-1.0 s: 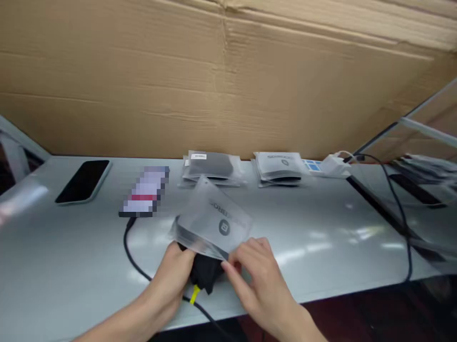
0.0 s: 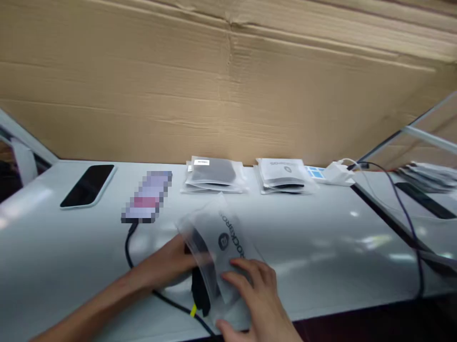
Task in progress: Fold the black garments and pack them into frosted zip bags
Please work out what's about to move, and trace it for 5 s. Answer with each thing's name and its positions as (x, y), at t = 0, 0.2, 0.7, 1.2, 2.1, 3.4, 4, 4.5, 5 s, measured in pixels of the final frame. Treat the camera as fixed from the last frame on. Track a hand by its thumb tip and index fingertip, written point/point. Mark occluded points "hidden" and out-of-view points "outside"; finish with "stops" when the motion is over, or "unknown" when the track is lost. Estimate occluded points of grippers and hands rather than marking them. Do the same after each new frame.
frosted zip bag with logo: (220, 249) (221, 250) (210, 244) (232, 249) (302, 164) (284, 166) stops
black garment: (206, 268) (205, 267) (200, 253) (230, 252) (299, 158) hidden hidden hidden hidden
frosted zip bag with barcode label: (215, 171) (215, 171) (215, 171) (215, 171) (215, 171) (238, 245) (235, 244) (234, 241) (249, 258)
black garment: (215, 171) (215, 171) (215, 171) (215, 171) (215, 171) (233, 235) (231, 234) (230, 233) (243, 244)
left hand: (218, 254)/(219, 238) (216, 269)/(217, 261) (215, 243)/(216, 243) (207, 299)/(227, 242) (205, 204)/(206, 197) (211, 222)/(211, 223) (208, 235)/(207, 218) (225, 225)/(218, 228) (240, 234)/(232, 242)
right hand: (227, 312)/(223, 276) (235, 305)/(226, 295) (228, 292)/(218, 297) (269, 272)/(262, 272) (321, 176)/(322, 178) (291, 189)/(289, 178) (275, 194)/(276, 189) (248, 234)/(247, 234) (270, 238)/(265, 239)

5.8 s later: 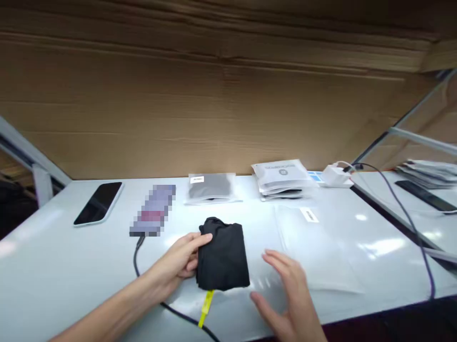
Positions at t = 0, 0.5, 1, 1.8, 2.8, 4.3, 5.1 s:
black garment: (224, 256) (229, 254) (239, 255) (229, 248) (219, 267) (225, 248) (233, 242)
left hand: (214, 232)/(201, 248) (198, 242)/(198, 248) (202, 273)/(212, 261) (176, 270)/(188, 246) (182, 241)/(183, 244) (175, 256)/(178, 254) (241, 268)/(255, 250)
right hand: (260, 286)/(265, 255) (258, 257)/(261, 257) (289, 268)/(283, 251) (304, 248)/(303, 238) (282, 234)/(275, 233) (256, 260)/(254, 264) (285, 235)/(289, 218)

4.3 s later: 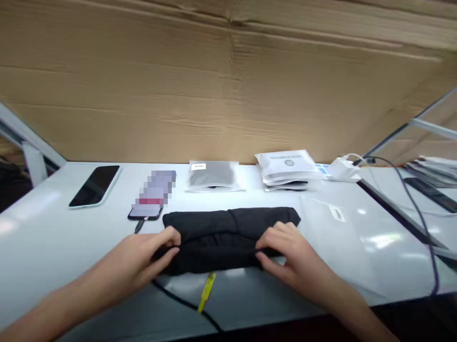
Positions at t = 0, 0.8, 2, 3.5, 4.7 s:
frosted zip bag with barcode label: (338, 242) (338, 242) (338, 242) (338, 242) (285, 230)
black garment: (227, 238) (234, 233) (211, 238) (224, 244) (258, 292)
left hand: (175, 244)/(177, 242) (242, 259)/(258, 242) (183, 235)/(181, 234) (215, 237)/(224, 216) (260, 296)/(272, 271)
right hand: (259, 252)/(257, 256) (290, 228)/(293, 211) (247, 233)/(253, 208) (230, 236)/(230, 214) (291, 257)/(286, 252)

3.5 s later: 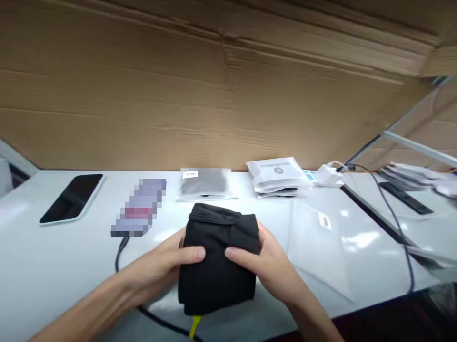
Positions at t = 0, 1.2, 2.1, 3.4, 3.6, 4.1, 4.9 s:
frosted zip bag with barcode label: (318, 245) (279, 240) (262, 253) (256, 255) (257, 263) (266, 262) (243, 272)
black garment: (218, 257) (254, 308) (234, 314) (221, 318) (218, 325) (207, 324) (215, 297)
left hand: (210, 251)/(218, 227) (257, 313)/(267, 283) (237, 314)/(243, 283) (228, 264)/(243, 266) (233, 291)/(238, 276) (223, 262)/(237, 286) (231, 281)/(234, 273)
right hand: (225, 249)/(224, 226) (286, 268)/(281, 263) (261, 280)/(260, 278) (268, 292)/(264, 300) (263, 293)/(259, 304) (254, 300)/(247, 321) (241, 304)/(233, 328)

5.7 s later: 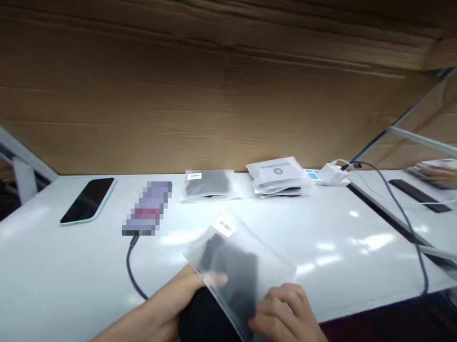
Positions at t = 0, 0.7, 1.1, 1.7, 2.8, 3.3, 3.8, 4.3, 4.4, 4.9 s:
frosted zip bag with barcode label: (241, 271) (237, 274) (234, 275) (246, 272) (256, 253) (270, 170) (267, 170) (270, 168) (275, 166) (291, 165)
black garment: (221, 290) (217, 293) (219, 260) (235, 267) (256, 251) (268, 170) (264, 170) (268, 168) (273, 166) (290, 165)
left hand: (229, 277)/(231, 272) (228, 297)/(234, 271) (222, 250)/(224, 253) (234, 258)/(246, 262) (260, 269)/(259, 281) (196, 256)/(205, 258) (192, 259)/(200, 264) (188, 253)/(196, 258) stops

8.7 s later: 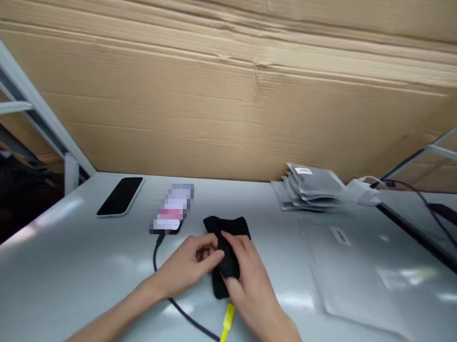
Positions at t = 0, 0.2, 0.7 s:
black garment: (227, 252) (229, 260) (247, 266)
left hand: (224, 252)/(214, 262) (225, 259)/(221, 249) (225, 271)/(227, 250)
right hand: (230, 268)/(219, 234) (244, 245)/(240, 229) (299, 256)/(301, 237)

